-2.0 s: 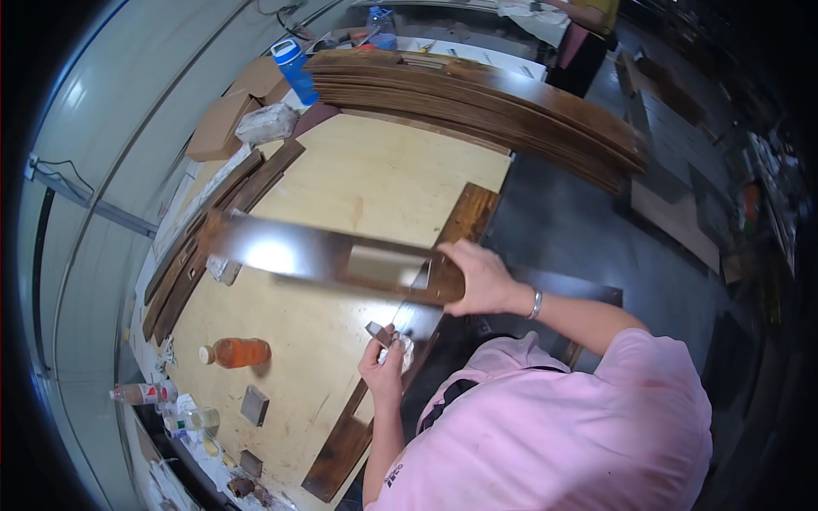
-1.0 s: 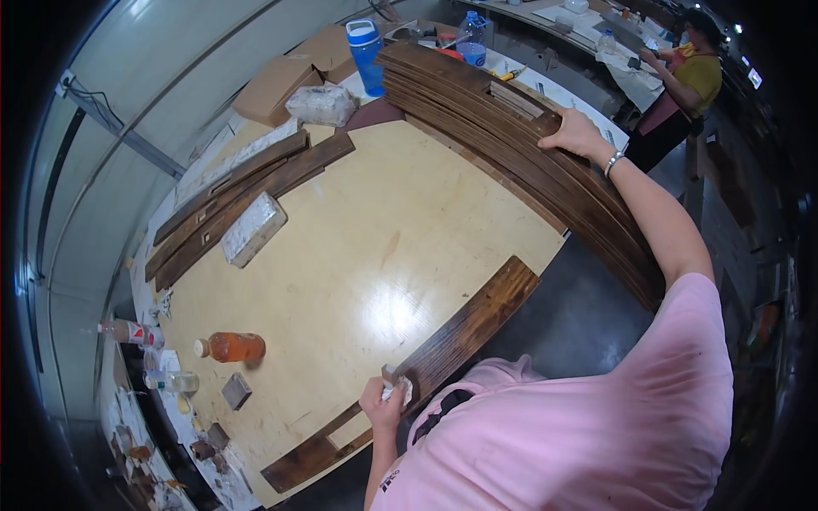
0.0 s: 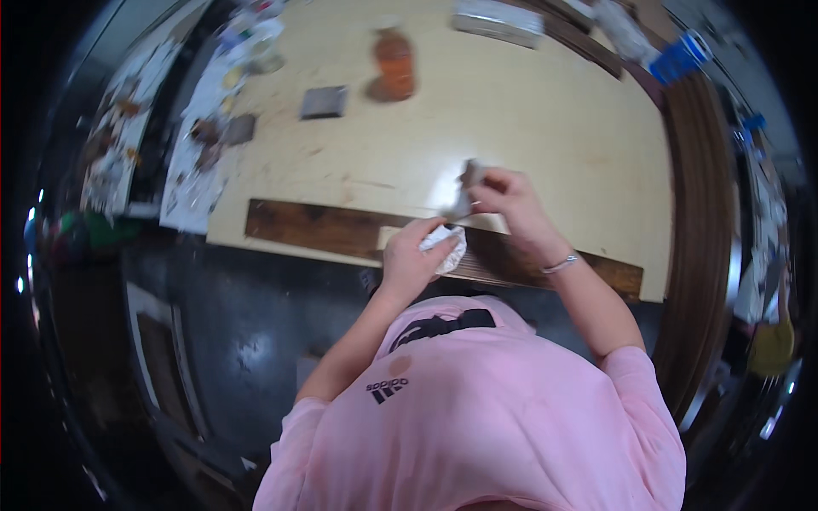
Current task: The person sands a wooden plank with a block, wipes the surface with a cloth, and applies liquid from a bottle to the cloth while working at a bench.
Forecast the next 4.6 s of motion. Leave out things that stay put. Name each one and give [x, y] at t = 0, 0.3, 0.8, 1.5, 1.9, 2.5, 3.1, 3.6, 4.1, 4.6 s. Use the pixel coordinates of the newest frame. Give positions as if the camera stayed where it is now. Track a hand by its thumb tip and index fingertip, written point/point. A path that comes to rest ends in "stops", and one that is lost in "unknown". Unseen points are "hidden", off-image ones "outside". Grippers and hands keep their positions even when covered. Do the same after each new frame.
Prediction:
dark wooden plank with rectangular cutout: [460, 249] [465, 244] [453, 250] [448, 236] [433, 246] [455, 245] stops
small grey sanding block: [468, 187] [297, 194] [253, 216] [262, 197] [307, 202] [507, 237] [640, 264] [653, 266] [645, 281] [631, 304]
crumpled white cloth: [444, 247] [310, 284] [293, 280] [288, 275] [288, 274] [359, 222] [346, 219] stops
left hand: [450, 242]/[442, 224] [346, 273]/[329, 244] [339, 287]/[331, 246] [334, 290]/[333, 254] [317, 282]/[320, 255] [369, 229]/[374, 206] [346, 223]/[352, 204] [341, 218]/[343, 199] stops
right hand: [468, 194]/[460, 192] [312, 203]/[302, 187] [266, 219]/[257, 218] [267, 195]/[275, 190] [314, 212]/[327, 209] [504, 240]/[513, 244] [630, 256]/[633, 266] [653, 267]/[655, 270] [642, 281]/[647, 283] [624, 303]/[631, 304]

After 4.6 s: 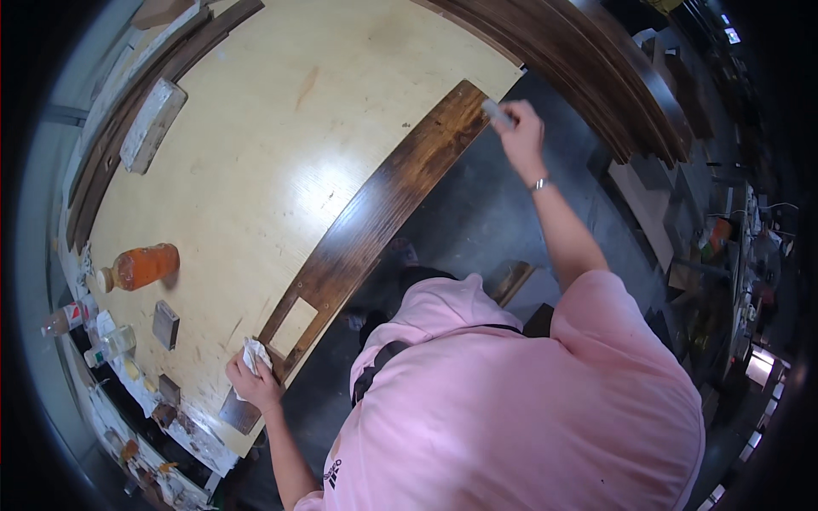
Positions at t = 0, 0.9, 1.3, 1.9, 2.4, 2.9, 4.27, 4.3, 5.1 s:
small grey sanding block: [497, 114] [430, 188] [307, 364] [259, 420] [205, 427] [173, 416] [174, 415] [174, 415] [190, 408]
crumpled white cloth: [254, 358] [253, 354] [252, 358] [220, 381] stops
left hand: [258, 360]/[243, 349] [256, 355]/[242, 346] [256, 354]/[243, 341] [167, 429]/[163, 433] [159, 421]/[159, 420] [167, 425]/[170, 424] [175, 425]/[177, 423] [175, 425]/[177, 422] [167, 421]/[169, 421]
right hand: [491, 122]/[497, 114] [428, 196]/[431, 184] [312, 370]/[307, 358] [264, 426]/[258, 418] [199, 425]/[204, 424] [165, 411]/[173, 415] [167, 411]/[173, 417] [167, 411]/[174, 416] [178, 401]/[184, 407]

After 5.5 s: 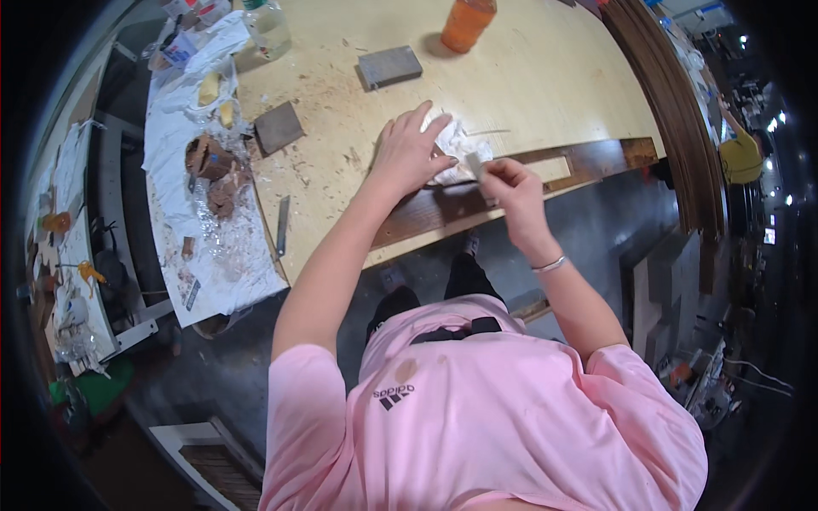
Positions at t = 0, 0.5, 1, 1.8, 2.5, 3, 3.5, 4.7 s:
dark wooden plank with rectangular cutout: [524, 176] [524, 176] [524, 176] [524, 176] [524, 176] [524, 176] [524, 176] [554, 167]
small grey sanding block: [478, 170] [416, 249] [412, 259] [533, 221] [563, 195] [596, 182] [621, 171] [640, 138]
crumpled white cloth: [454, 151] [432, 178] [431, 177] [425, 175] [537, 169] [523, 171] [511, 172] [586, 179]
left hand: [437, 146]/[437, 117] [413, 188]/[420, 169] [413, 185]/[418, 168] [401, 185]/[407, 168] [517, 183]/[524, 157] [498, 192]/[512, 164] [490, 196]/[497, 165] [577, 196]/[588, 184]
right hand: [478, 176]/[475, 172] [419, 260]/[425, 247] [415, 274]/[425, 266] [512, 224]/[522, 221] [550, 201]/[558, 200] [592, 185]/[600, 183] [614, 175]/[619, 174] [640, 133]/[635, 131]

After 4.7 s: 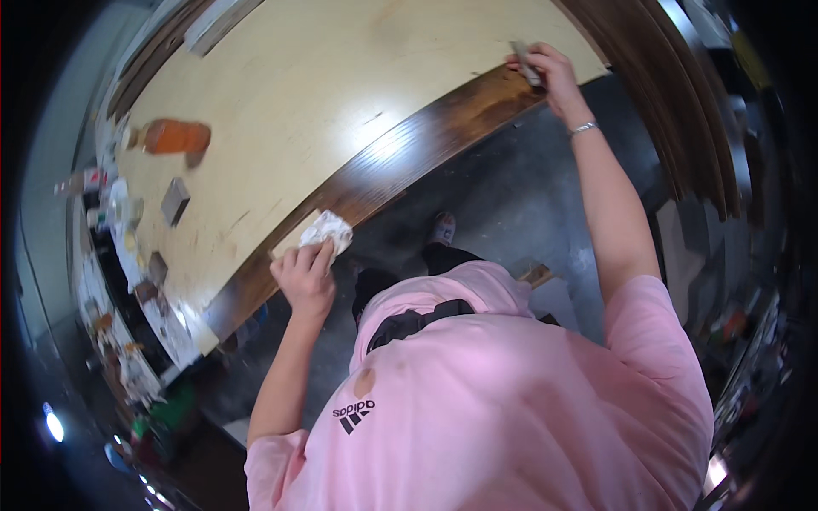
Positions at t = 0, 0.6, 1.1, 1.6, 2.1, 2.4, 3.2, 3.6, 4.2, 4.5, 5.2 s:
small grey sanding block: [525, 64] [472, 79] [353, 173] [358, 166] [255, 241] [194, 306] [170, 300] [170, 300] hidden hidden hidden
crumpled white cloth: [323, 235] [242, 327] [268, 291] [287, 316] [213, 286] [211, 305] [265, 262] [405, 184] [467, 110] [515, 93] [452, 140]
left hand: [339, 249]/[346, 228] [234, 320]/[221, 313] [260, 300]/[260, 306] [272, 313]/[270, 312] [227, 282]/[204, 276] [204, 309]/[191, 301] [227, 283]/[220, 275] [226, 284]/[217, 272] [280, 250]/[271, 226] [275, 254]/[266, 228] [273, 256]/[263, 230]
right hand: [527, 53]/[519, 54] [470, 68]/[450, 60] [358, 160]/[355, 162] [362, 152]/[358, 152] [260, 228]/[254, 212] [209, 300]/[206, 287] [276, 278]/[261, 276] [405, 210]/[398, 198] [454, 138]/[460, 135] [515, 113]/[520, 114] [475, 144]/[473, 142]

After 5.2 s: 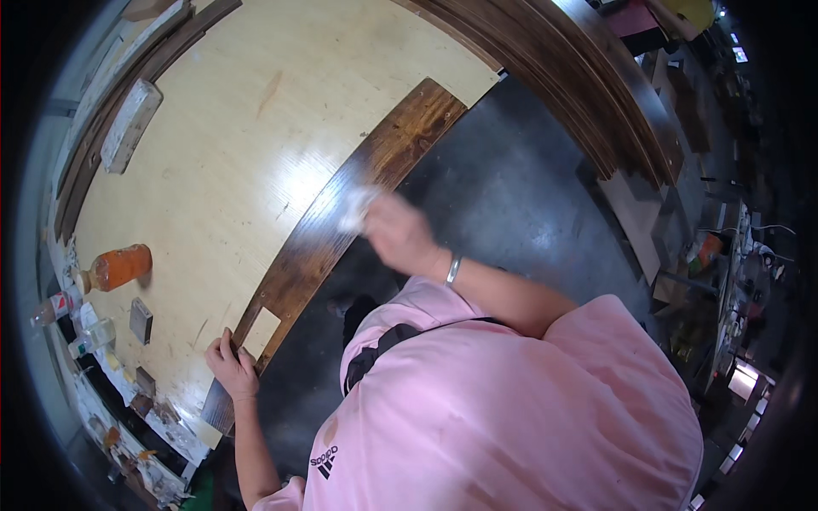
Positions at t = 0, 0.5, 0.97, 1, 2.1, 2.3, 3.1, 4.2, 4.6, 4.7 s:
crumpled white cloth: [359, 210] [328, 291] [300, 262] [307, 244] [357, 173] [338, 310] [369, 170] [370, 169] [359, 211] [320, 269]
left hand: [241, 350]/[225, 329] [241, 350]/[226, 330] [240, 349]/[225, 330] [240, 349]/[225, 330] [241, 349]/[227, 331] [241, 348]/[227, 331] [241, 348]/[227, 330] [241, 345]/[227, 329] [254, 336]/[222, 321] [294, 318]/[252, 298]
right hand: [382, 206]/[379, 204] [359, 281]/[357, 278] [347, 267]/[341, 265] [351, 247]/[344, 246] [380, 187]/[369, 179] [357, 300]/[348, 301] [378, 196]/[373, 168] [382, 190]/[374, 167] [346, 209]/[340, 191] [309, 258]/[304, 239]

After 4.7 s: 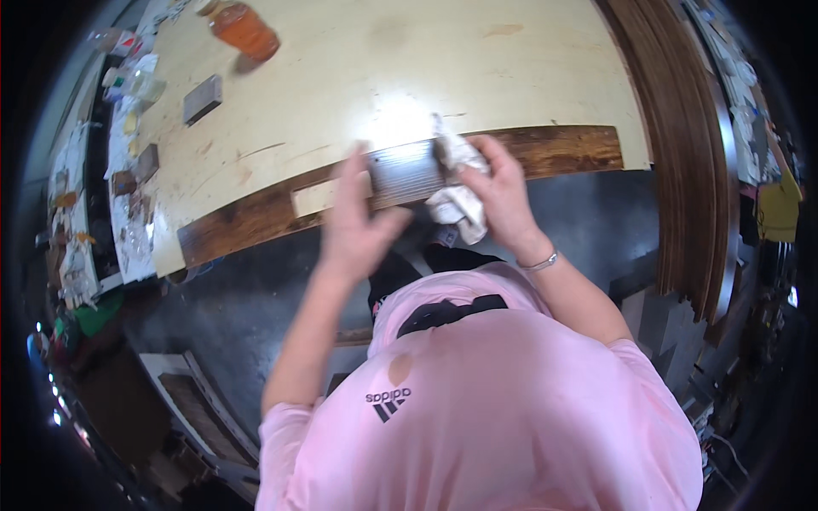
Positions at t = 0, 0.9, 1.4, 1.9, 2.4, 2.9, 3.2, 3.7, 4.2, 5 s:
dark wooden plank with rectangular cutout: [390, 176] [371, 186] [362, 178] [365, 182] [364, 182] [362, 197] [350, 167] [346, 191] [347, 149] [353, 171]
crumpled white cloth: [458, 183] [273, 190] [280, 167] [278, 169] [281, 176] [275, 206] [256, 177] [250, 191] [239, 156] [228, 200]
left hand: [389, 204]/[368, 155] [263, 209]/[263, 190] [293, 188]/[288, 180] [274, 187]/[271, 174] [287, 195]/[279, 174] [277, 235]/[278, 198] [253, 212]/[263, 175] [235, 219]/[248, 197] [246, 187]/[242, 164] [240, 217]/[233, 204]
right hand: [462, 165]/[463, 149] [405, 206]/[397, 154] [387, 202]/[381, 151] [389, 203]/[382, 152] [398, 206]/[382, 149] [408, 211]/[384, 164] [394, 178]/[375, 132] [411, 184]/[404, 174] [395, 143]/[390, 126] [381, 175]/[379, 170]

